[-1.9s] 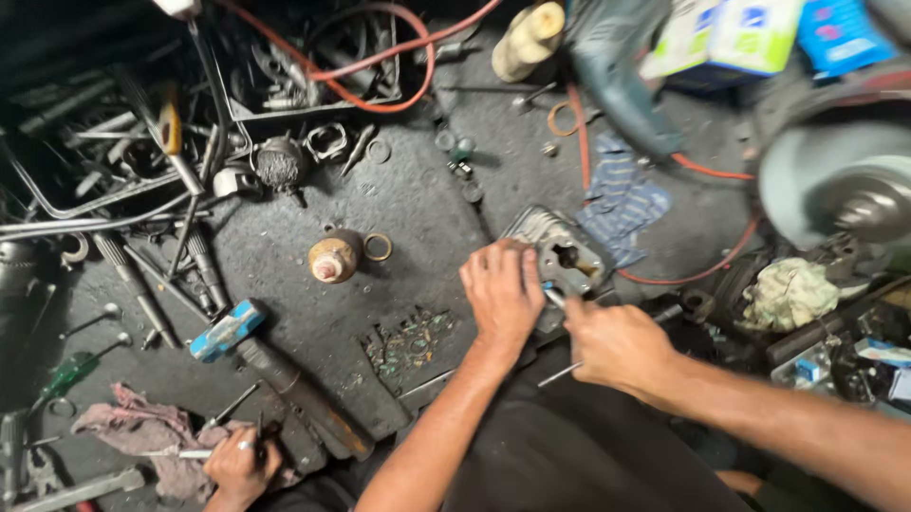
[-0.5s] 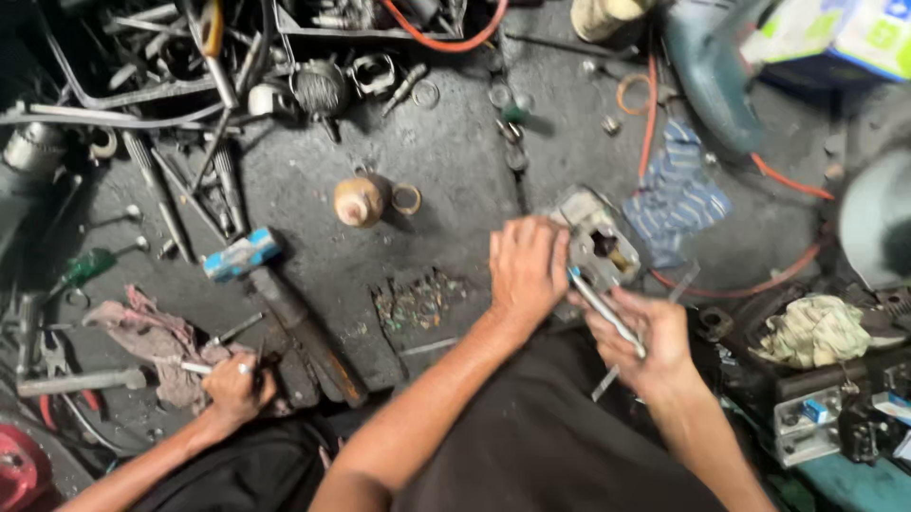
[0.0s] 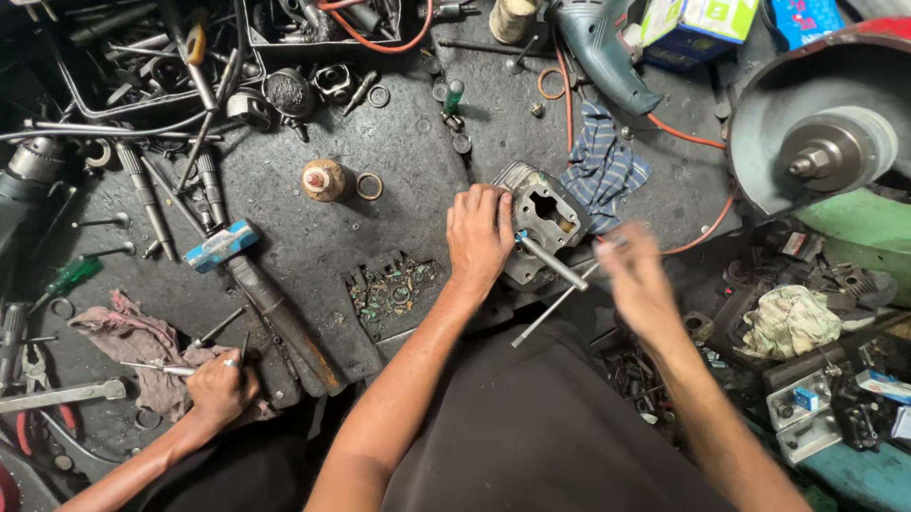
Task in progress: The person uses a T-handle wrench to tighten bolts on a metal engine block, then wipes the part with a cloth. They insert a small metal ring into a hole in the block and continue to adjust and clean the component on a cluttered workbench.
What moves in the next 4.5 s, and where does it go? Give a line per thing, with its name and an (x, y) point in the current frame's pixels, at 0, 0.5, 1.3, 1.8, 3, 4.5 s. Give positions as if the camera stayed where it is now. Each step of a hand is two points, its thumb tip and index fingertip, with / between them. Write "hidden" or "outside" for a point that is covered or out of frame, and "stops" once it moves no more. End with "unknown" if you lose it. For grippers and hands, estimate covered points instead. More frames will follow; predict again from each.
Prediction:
steel T-handle wrench: (555, 263) (534, 258) (541, 258) (561, 283) (558, 279) (556, 265)
right hand: (598, 250)/(598, 227) (552, 297)/(550, 262) (564, 299)/(555, 250) (559, 276)/(539, 276) (560, 272)/(543, 259) (587, 249)/(565, 240)

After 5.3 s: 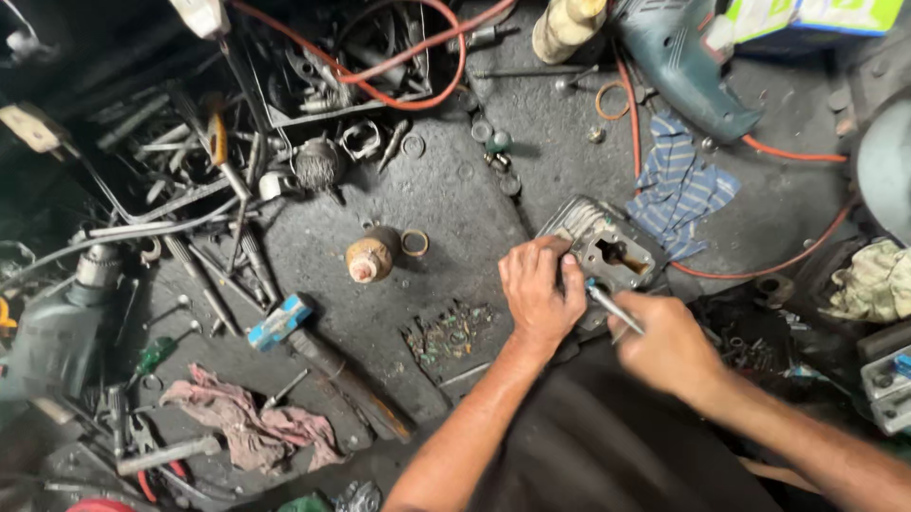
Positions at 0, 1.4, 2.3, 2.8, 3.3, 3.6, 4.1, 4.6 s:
steel T-handle wrench: (615, 309) (625, 316) (631, 319) (615, 304) (639, 328) (637, 320) (607, 300) (624, 312)
right hand: (610, 335)/(614, 316) (651, 295)/(622, 288) (632, 314)/(599, 315) (655, 355)/(636, 302) (632, 325)/(612, 322) (696, 310)/(703, 267) (629, 343)/(628, 300) (641, 301)/(597, 294)

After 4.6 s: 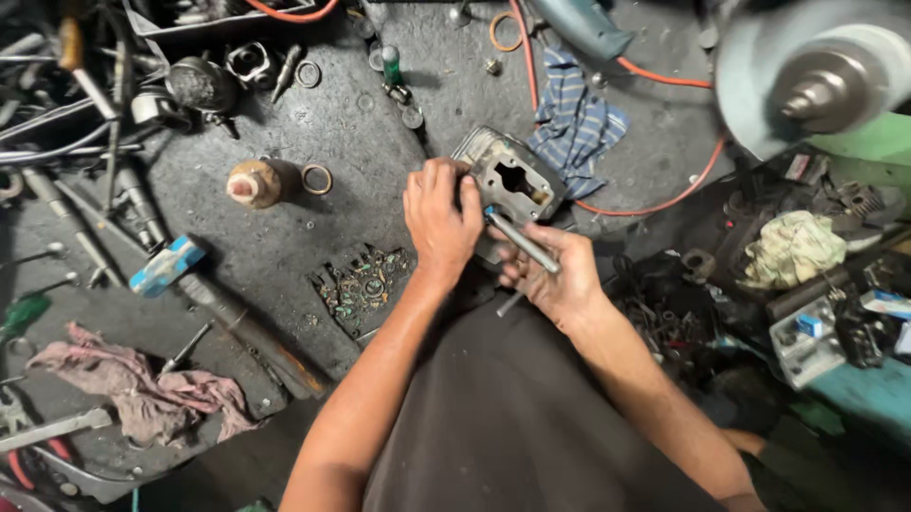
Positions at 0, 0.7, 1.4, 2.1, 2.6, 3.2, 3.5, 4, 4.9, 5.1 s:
steel T-handle wrench: (524, 242) (528, 255) (415, 263) (407, 250) (387, 233) (392, 209) (409, 205) (407, 162) (395, 128) (395, 128)
grey finned engine block: (508, 185) (483, 191) stops
blue striped cloth: (575, 125) (575, 125) (579, 127) (699, 133) (594, 210) (530, 175) (539, 189) (487, 238) (527, 158) (527, 158)
left hand: (469, 180)/(464, 174) (502, 287)/(512, 258) (436, 291)/(445, 289) (418, 275)/(428, 282) (395, 261)/(406, 269) (399, 238)/(410, 246) (420, 237)/(421, 231) (429, 186)/(407, 190) (320, 274)/(307, 257) (225, 350)/(178, 357)
right hand: (537, 229)/(500, 228) (566, 323)/(551, 302) (599, 123)/(605, 111) (707, 124)/(690, 117) (601, 228)/(623, 171) (530, 217)/(531, 186) (544, 178)/(522, 177) (503, 238)/(474, 235) (497, 223)/(487, 212) (410, 277)/(394, 264)

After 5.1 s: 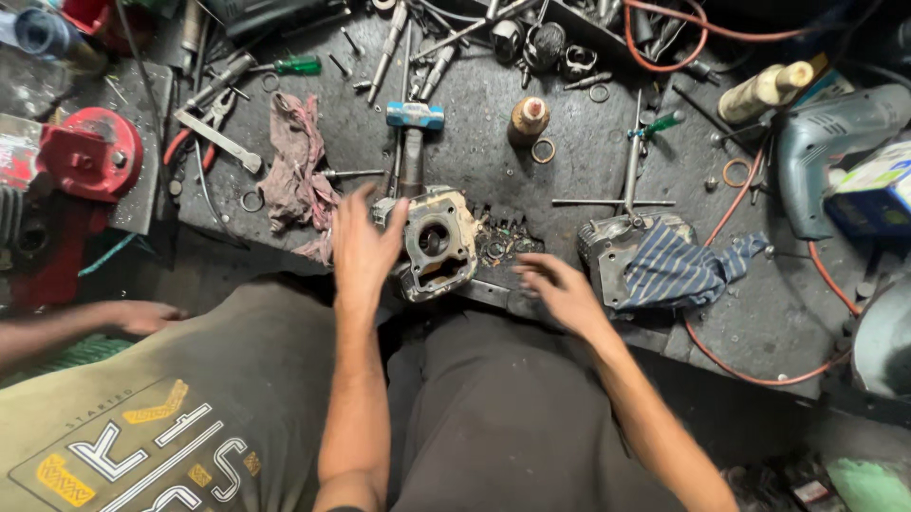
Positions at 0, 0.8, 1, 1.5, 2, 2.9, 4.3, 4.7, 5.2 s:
beige stained engine block: (431, 243) (514, 306) (508, 305) (517, 308) (519, 301) (530, 317) (519, 301) stops
small metal engine valve: hidden (509, 303) (507, 309) (516, 315) (553, 305) (632, 284) (519, 311) stops
left hand: (405, 200)/(372, 178) (485, 329)/(485, 311) (484, 328)/(485, 312) (488, 331)/(490, 312) (488, 340)/(493, 317) (492, 343)/(493, 321) (490, 326)/(494, 309) stops
right hand: (527, 274)/(520, 257) (542, 285)/(547, 266) (512, 327)/(517, 303) (538, 296)/(551, 286) (505, 330)/(512, 313) (647, 263)/(661, 254) (512, 334)/(515, 321) (517, 329)/(516, 314) (514, 324)/(520, 305)

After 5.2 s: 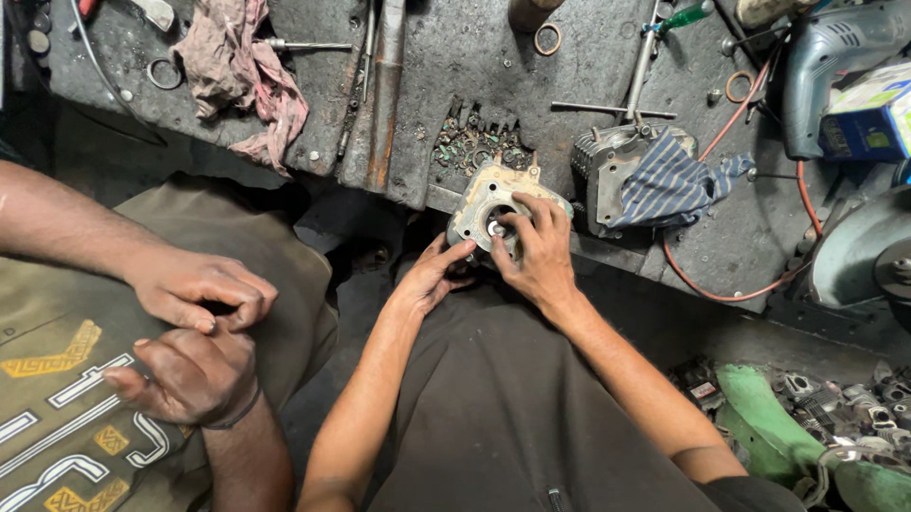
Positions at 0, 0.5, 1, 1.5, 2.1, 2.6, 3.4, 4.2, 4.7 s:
small metal engine valve: (497, 228) (497, 228) (495, 228) (497, 228) (494, 228) (495, 227) (496, 228) (534, 215) (560, 205)
right hand: (497, 240)/(506, 219) (496, 239)/(505, 219) (495, 238)/(503, 220) (496, 236)/(505, 219) (495, 237)/(505, 220) (495, 237)/(506, 219) (495, 237)/(506, 219) (561, 157)/(572, 132) (531, 200)/(554, 191)

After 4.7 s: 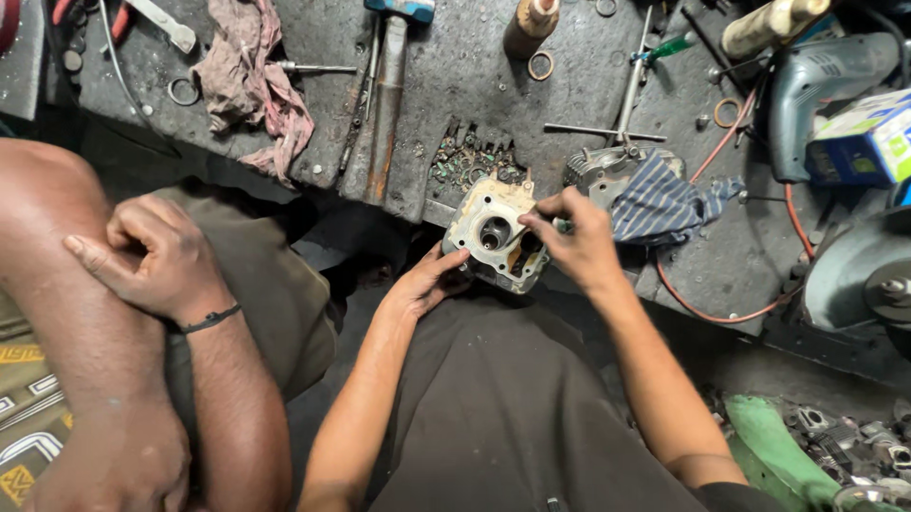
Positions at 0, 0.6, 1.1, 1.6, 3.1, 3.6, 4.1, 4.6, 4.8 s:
small metal engine valve: (555, 223) (512, 226) (514, 218) (499, 226) (491, 242) stops
right hand: (524, 217)/(546, 208) (495, 231)/(516, 226) (498, 219)/(517, 217) (489, 236)/(504, 230) (491, 253)/(499, 234) stops

